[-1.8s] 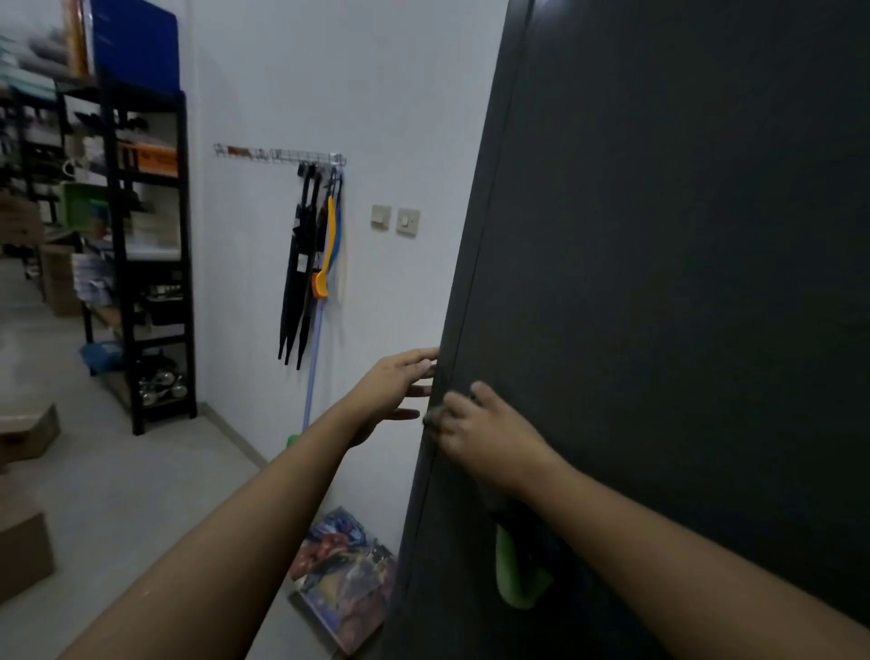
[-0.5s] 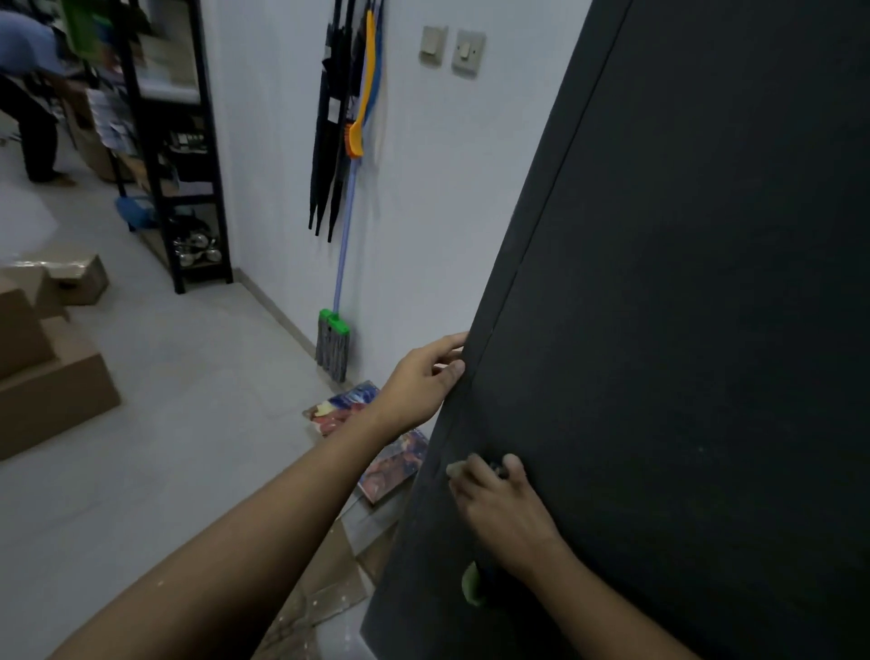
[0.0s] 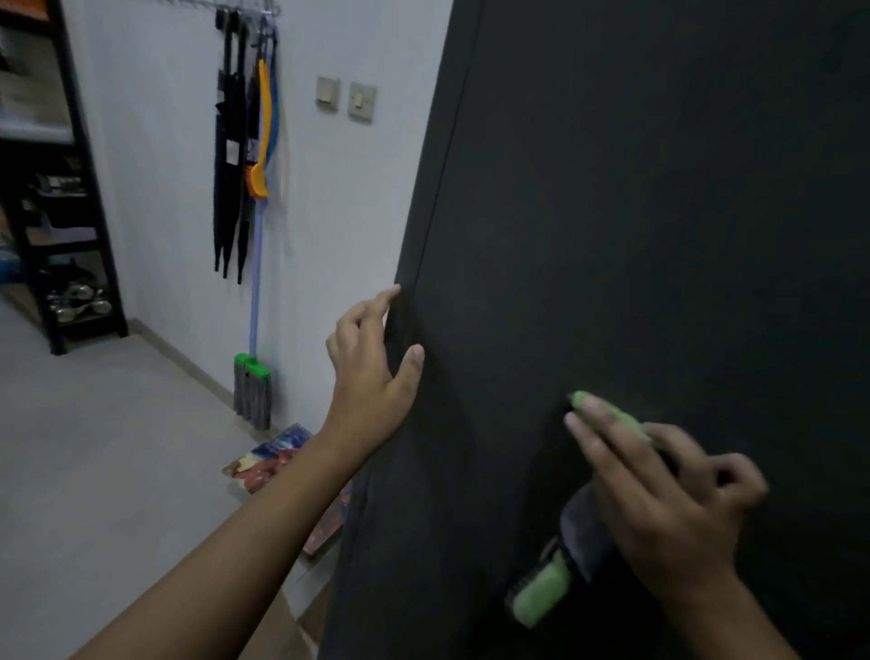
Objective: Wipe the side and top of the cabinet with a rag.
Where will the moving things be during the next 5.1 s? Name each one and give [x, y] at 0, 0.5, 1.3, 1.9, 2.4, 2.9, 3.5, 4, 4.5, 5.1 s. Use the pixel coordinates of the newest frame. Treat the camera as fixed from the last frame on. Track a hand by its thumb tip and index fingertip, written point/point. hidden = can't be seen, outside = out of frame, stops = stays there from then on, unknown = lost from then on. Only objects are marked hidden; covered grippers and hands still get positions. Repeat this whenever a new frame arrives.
grey and green rag: [582, 524] [562, 501] [411, 394] [347, 492] [349, 450] [339, 504] [360, 536] [494, 432] [720, 431] [442, 436]
left hand: [416, 346]/[398, 290] [499, 347]/[490, 294] [446, 429]/[397, 373] [339, 507]/[356, 513] [350, 453]/[345, 435] [340, 513]/[353, 515] [343, 499]/[349, 489] [525, 444]/[505, 412] [703, 491]/[705, 428] [459, 412]/[428, 404]
right hand: [610, 450]/[590, 403] [533, 488]/[517, 410] [429, 385]/[413, 379] [398, 406]/[384, 372] [400, 401]/[387, 373] [386, 426]/[377, 402] [380, 431]/[376, 408] [653, 427]/[610, 362] outside outside

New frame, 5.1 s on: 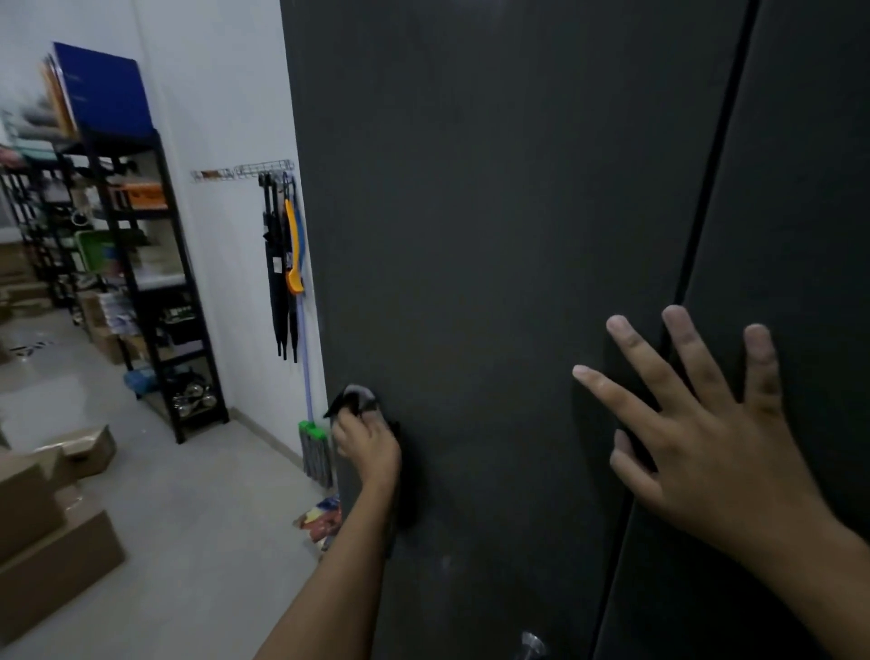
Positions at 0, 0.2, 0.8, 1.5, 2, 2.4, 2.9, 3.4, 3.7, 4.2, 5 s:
grey and green rag: [356, 429] [405, 355] [705, 237] outside outside outside outside hidden hidden hidden outside
left hand: [360, 408]/[350, 409] [415, 356]/[405, 345] outside outside unknown
right hand: [628, 432]/[599, 356] [645, 422]/[617, 353] outside unknown

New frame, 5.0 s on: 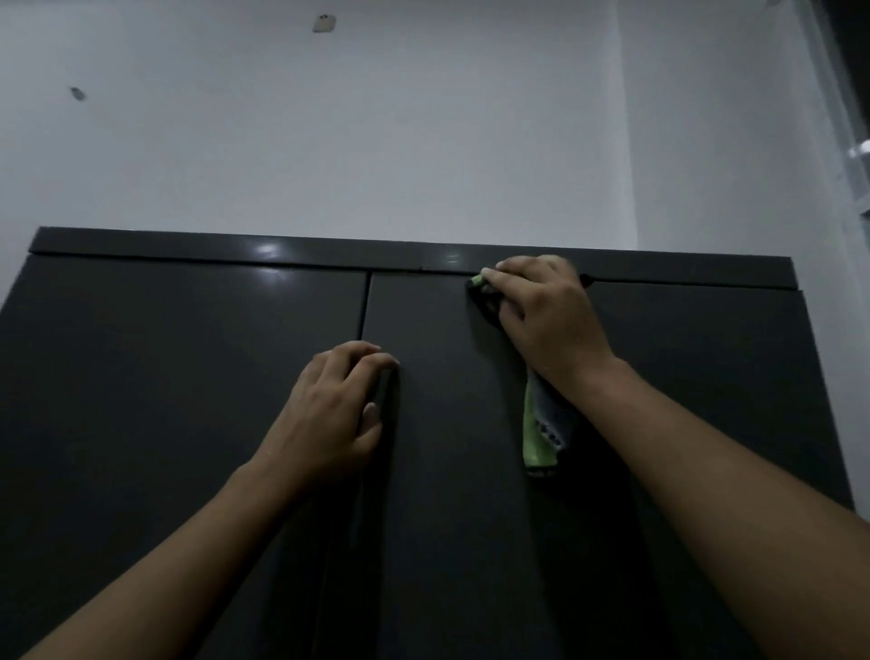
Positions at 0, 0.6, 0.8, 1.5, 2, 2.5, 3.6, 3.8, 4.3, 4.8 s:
grey and green rag: [537, 381] [475, 405] [448, 475] [576, 628] [815, 483] outside outside outside outside outside
left hand: [377, 413]/[392, 361] [339, 395]/[352, 351] [349, 396]/[363, 350] [471, 419]/[478, 375] [638, 461]/[630, 413] [656, 477]/[640, 427] [631, 605]/[650, 565] [559, 644]/[596, 600] outside/[480, 659] [395, 587]/[420, 532]
right hand: [515, 300]/[495, 274] [459, 323]/[444, 294] [411, 401]/[392, 371] [524, 533]/[497, 503] [803, 389]/[782, 347] outside/[740, 636] outside outside outside outside/[514, 606]

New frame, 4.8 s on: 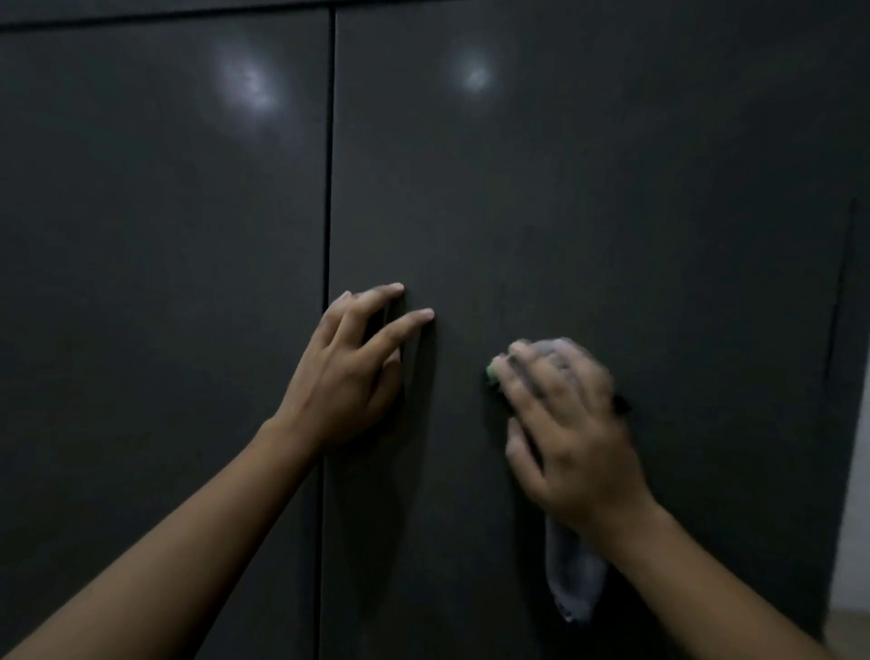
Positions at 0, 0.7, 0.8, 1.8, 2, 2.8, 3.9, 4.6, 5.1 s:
grey and green rag: [568, 476] [501, 460] [524, 479] [418, 577] [435, 639] outside outside outside [787, 585]
left hand: [394, 347]/[415, 304] [396, 318]/[414, 273] [398, 314]/[417, 271] [349, 362]/[372, 330] [349, 396]/[374, 356] [349, 554]/[369, 524] [503, 548]/[517, 519] [603, 479]/[609, 454] [589, 503]/[600, 474]
right hand: [515, 416]/[505, 358] [459, 384]/[432, 365] [480, 403]/[448, 386] [373, 517]/[346, 499] [379, 580]/[350, 568] outside outside outside [765, 467]/[745, 431]

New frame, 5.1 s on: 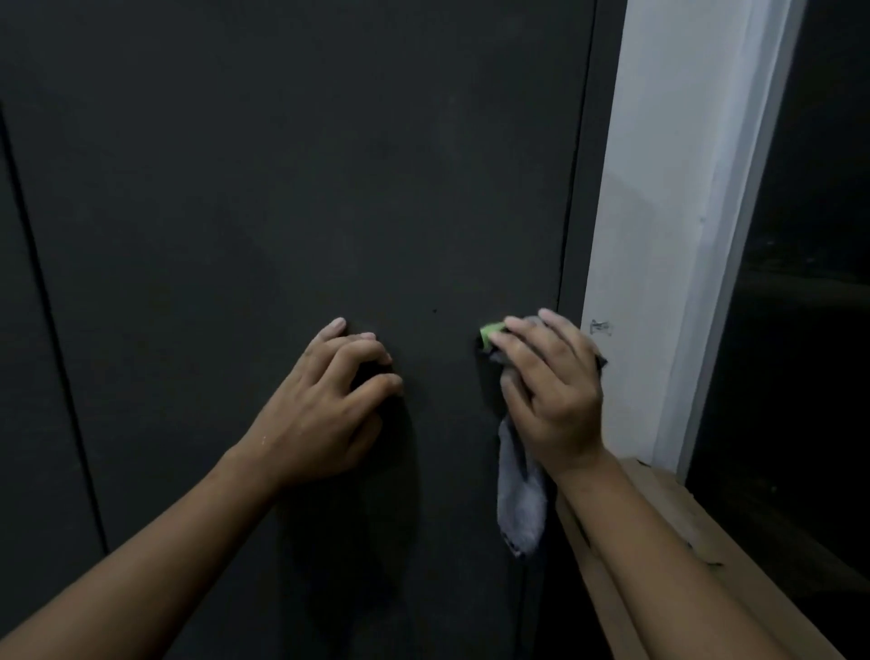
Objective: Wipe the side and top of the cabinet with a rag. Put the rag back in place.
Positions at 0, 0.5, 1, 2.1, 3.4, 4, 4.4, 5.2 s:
grey and green rag: [521, 442] [336, 517] [242, 612] [531, 588] outside outside outside outside
left hand: [375, 404]/[389, 377] [203, 318]/[232, 269] [188, 372]/[226, 324] [500, 490]/[505, 487] [667, 648]/[671, 571] [652, 634]/[655, 651] [647, 580]/[631, 600] [644, 641]/[624, 640]
right hand: [518, 352]/[502, 323] [285, 462]/[254, 429] [193, 607]/[172, 597] [527, 527]/[524, 478] [745, 643]/[767, 565] outside/[771, 595] outside/[808, 598] outside/[826, 618]

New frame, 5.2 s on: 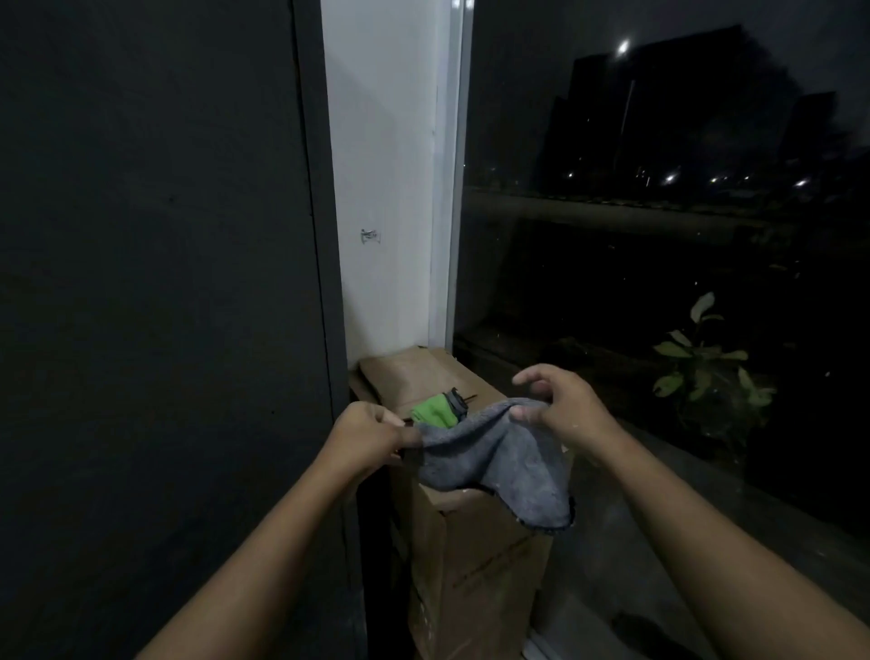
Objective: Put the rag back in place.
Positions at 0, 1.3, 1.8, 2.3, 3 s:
grey and green rag: [496, 460] [464, 439] [453, 401] [452, 405] [457, 435]
left hand: [422, 439]/[408, 443] [463, 421]/[450, 403] [434, 372]/[419, 358] [447, 397]/[427, 387] [443, 432]/[443, 429]
right hand: [511, 408]/[513, 380] [454, 375]/[445, 388] [453, 393]/[449, 357] [440, 387]/[444, 396] [458, 428]/[463, 421]

